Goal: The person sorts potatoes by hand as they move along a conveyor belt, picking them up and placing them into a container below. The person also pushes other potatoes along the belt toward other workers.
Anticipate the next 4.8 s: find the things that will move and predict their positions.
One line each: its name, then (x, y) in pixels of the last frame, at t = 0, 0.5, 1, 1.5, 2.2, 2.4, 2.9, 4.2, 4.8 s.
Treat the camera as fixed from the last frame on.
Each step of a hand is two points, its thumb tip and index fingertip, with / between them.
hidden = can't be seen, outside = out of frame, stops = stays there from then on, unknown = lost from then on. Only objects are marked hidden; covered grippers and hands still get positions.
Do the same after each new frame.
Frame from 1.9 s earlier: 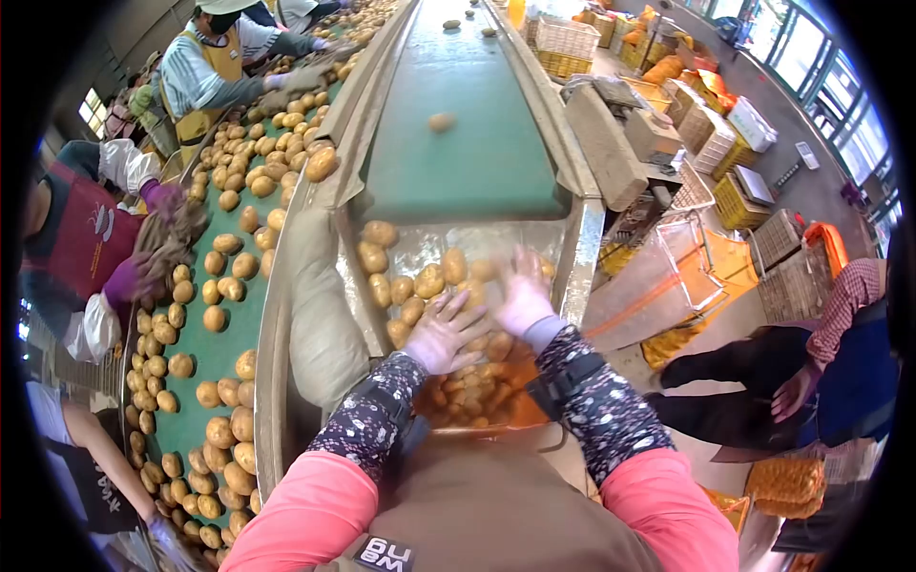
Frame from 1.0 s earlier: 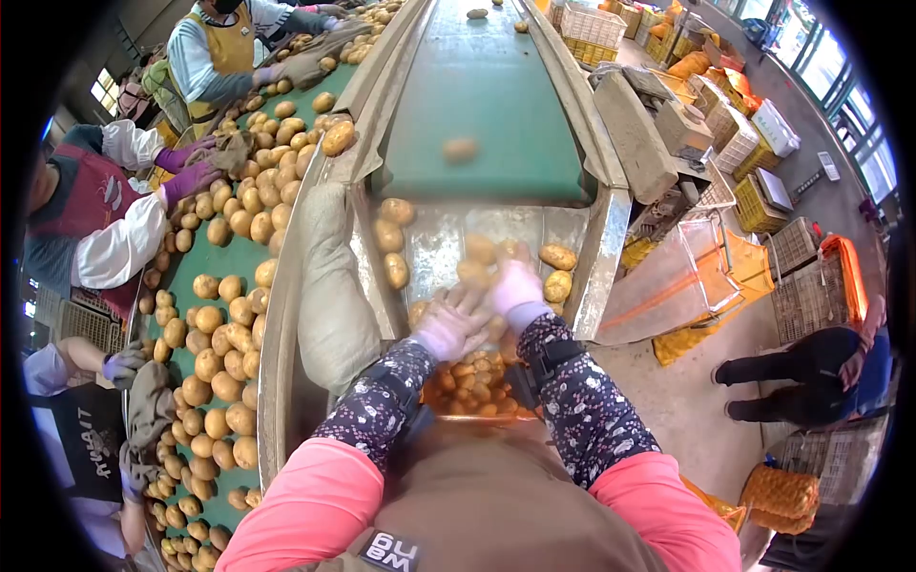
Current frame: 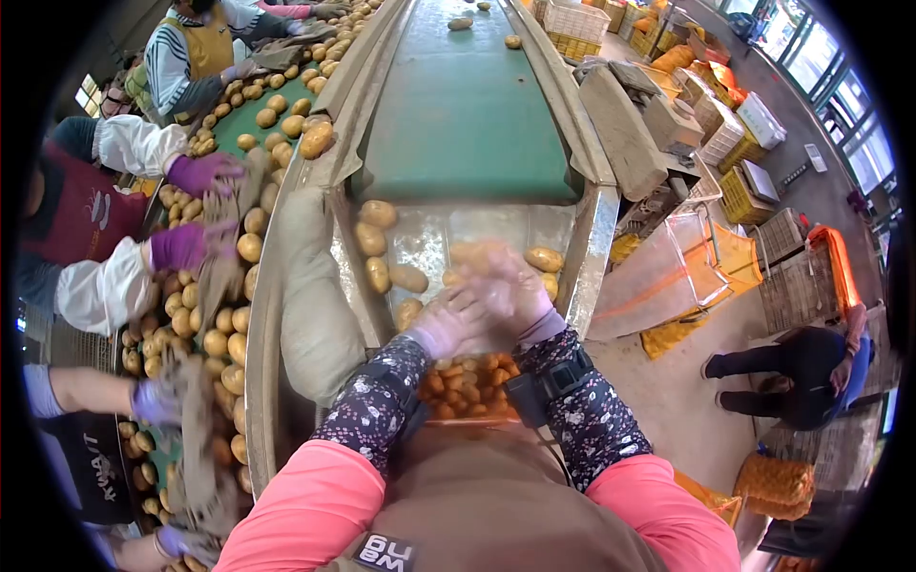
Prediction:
small yellow potato: (472, 257) (512, 266) (828, 147) hidden hidden hidden hidden hidden hidden
long brown potato: hidden hidden hidden (473, 58) (473, 58) (473, 58) (473, 58) (491, 230) (477, 242)
left hand: (478, 340)/(487, 319) (479, 338)/(498, 314) (482, 337)/(500, 315) (464, 319)/(454, 277) (470, 321)/(469, 281) (471, 320)/(470, 279) (472, 321)/(469, 280) (475, 332)/(489, 304) (474, 335)/(483, 311)
right hand: (496, 251)/(482, 240) (512, 258)/(507, 246) (792, 174)/(820, 136) (478, 326)/(491, 276) (489, 302)/(503, 263) (489, 307)/(502, 271) (487, 307)/(500, 273) (486, 246)/(494, 210) (494, 258)/(474, 223)

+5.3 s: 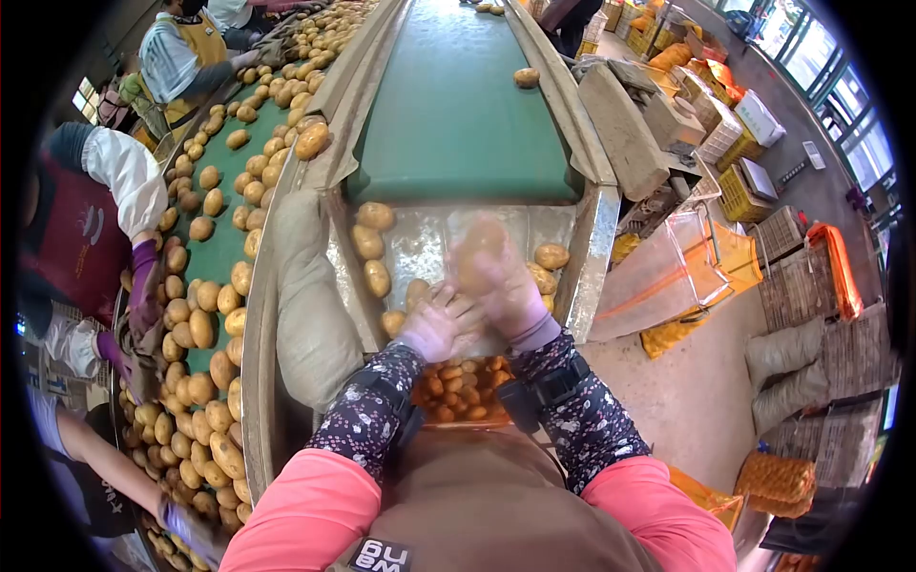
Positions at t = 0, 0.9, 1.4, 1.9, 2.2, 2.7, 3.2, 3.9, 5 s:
long brown potato: (482, 250) (471, 245) (471, 245) (471, 245) (487, 226) hidden hidden hidden hidden
left hand: (477, 335)/(478, 312) (472, 337)/(487, 306) (477, 344)/(474, 310) (467, 337)/(455, 321) (477, 339)/(486, 306) (456, 318)/(441, 280) (459, 321)/(440, 277) (461, 322)/(445, 280) (460, 321)/(447, 279)
right hand: (473, 261)/(477, 220) (511, 234)/(523, 194) (379, 244)/(364, 227) (415, 258)/(402, 247) (480, 257)/(483, 233) (481, 302)/(497, 264) stops

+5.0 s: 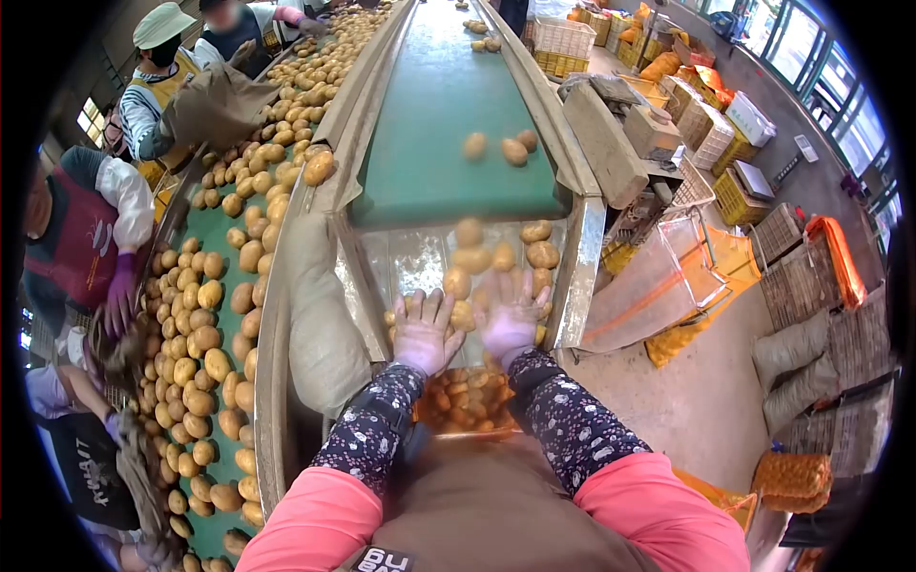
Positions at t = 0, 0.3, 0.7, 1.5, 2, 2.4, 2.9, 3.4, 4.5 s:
tan potato: hidden hidden hidden (489, 249) (492, 270) (332, 286) hidden hidden hidden
left hand: (460, 333)/(447, 294) (469, 341)/(465, 300) (478, 358)/(487, 322) (466, 357)/(491, 333) (472, 357)/(485, 337) (477, 352)/(487, 321) (470, 357)/(472, 343) (468, 360)/(489, 333) (466, 357)/(463, 337)
right hand: (478, 312)/(493, 275) (482, 312)/(492, 275) (501, 291)/(510, 262) (481, 258)/(483, 213) (491, 261)/(481, 245) (367, 344)/(355, 282) (475, 314)/(483, 284) (494, 235)/(521, 186) (468, 317)/(474, 292)

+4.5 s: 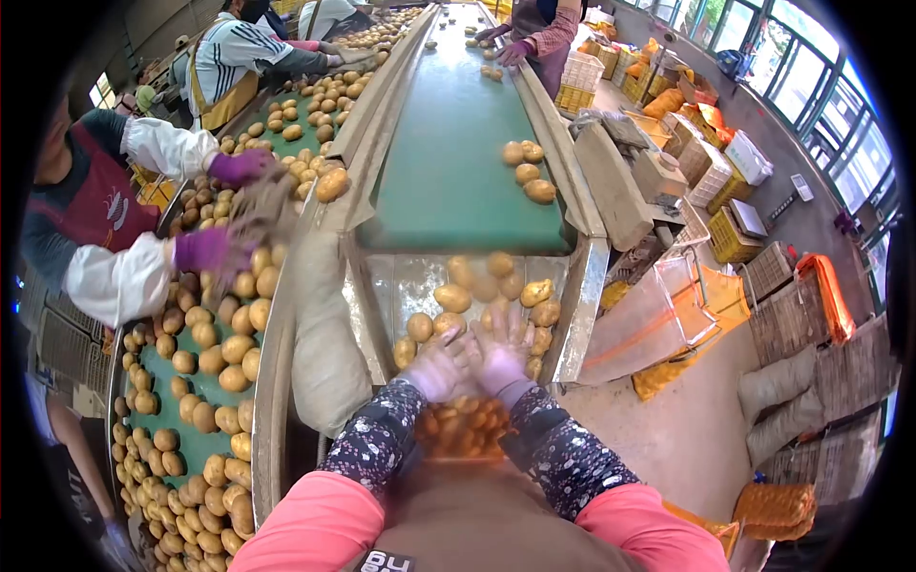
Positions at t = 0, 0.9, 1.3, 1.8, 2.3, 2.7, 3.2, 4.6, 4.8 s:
left hand: (464, 383)/(463, 365) (468, 383)/(472, 362) (469, 378)/(468, 338) (473, 397)/(484, 365) (474, 386)/(482, 352) (474, 389)/(482, 356) (471, 394)/(483, 365) (456, 356)/(450, 325) (457, 361)/(455, 331)
right hand: (469, 345)/(476, 321) (469, 340)/(483, 314) (474, 355)/(482, 326) (501, 298)/(510, 268) (506, 296)/(506, 276) (484, 296)/(479, 265) (489, 309)/(480, 280) (460, 338)/(459, 314) (461, 334)/(458, 319)

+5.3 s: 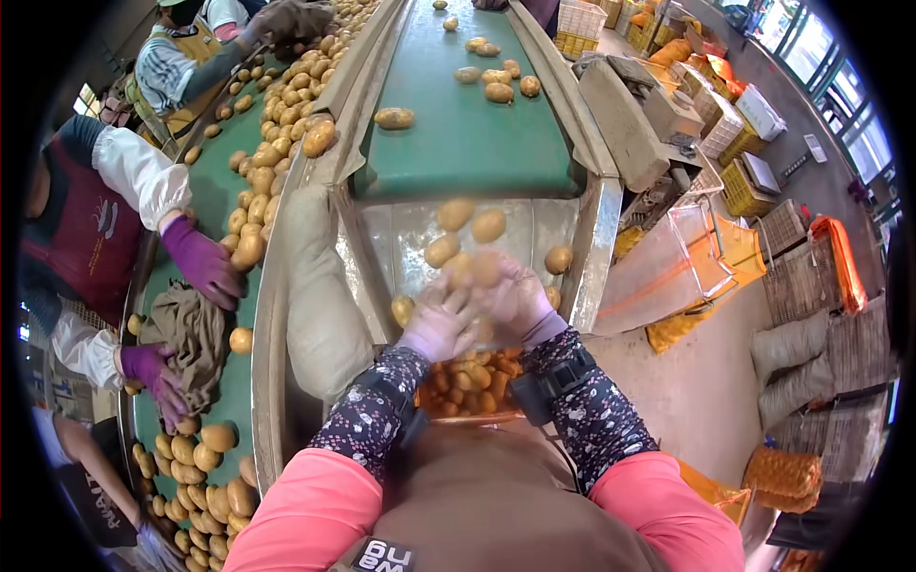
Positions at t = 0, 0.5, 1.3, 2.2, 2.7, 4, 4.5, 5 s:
round brown potato: (484, 270) (489, 304) (490, 320) hidden hidden hidden hidden hidden
left hand: (476, 329)/(475, 302) (486, 352)/(488, 343) (488, 348)/(496, 314) (486, 346)/(504, 320) (488, 343)/(502, 323) (453, 299)/(442, 266) (462, 313)/(464, 281) (449, 297)/(433, 262)
right hand: (503, 251)/(475, 252) (495, 285)/(472, 291) (480, 338)/(474, 318) (412, 407)/(406, 406) (514, 234)/(520, 213) (481, 282)/(501, 261) (474, 330)/(495, 278) (475, 319)/(496, 274)

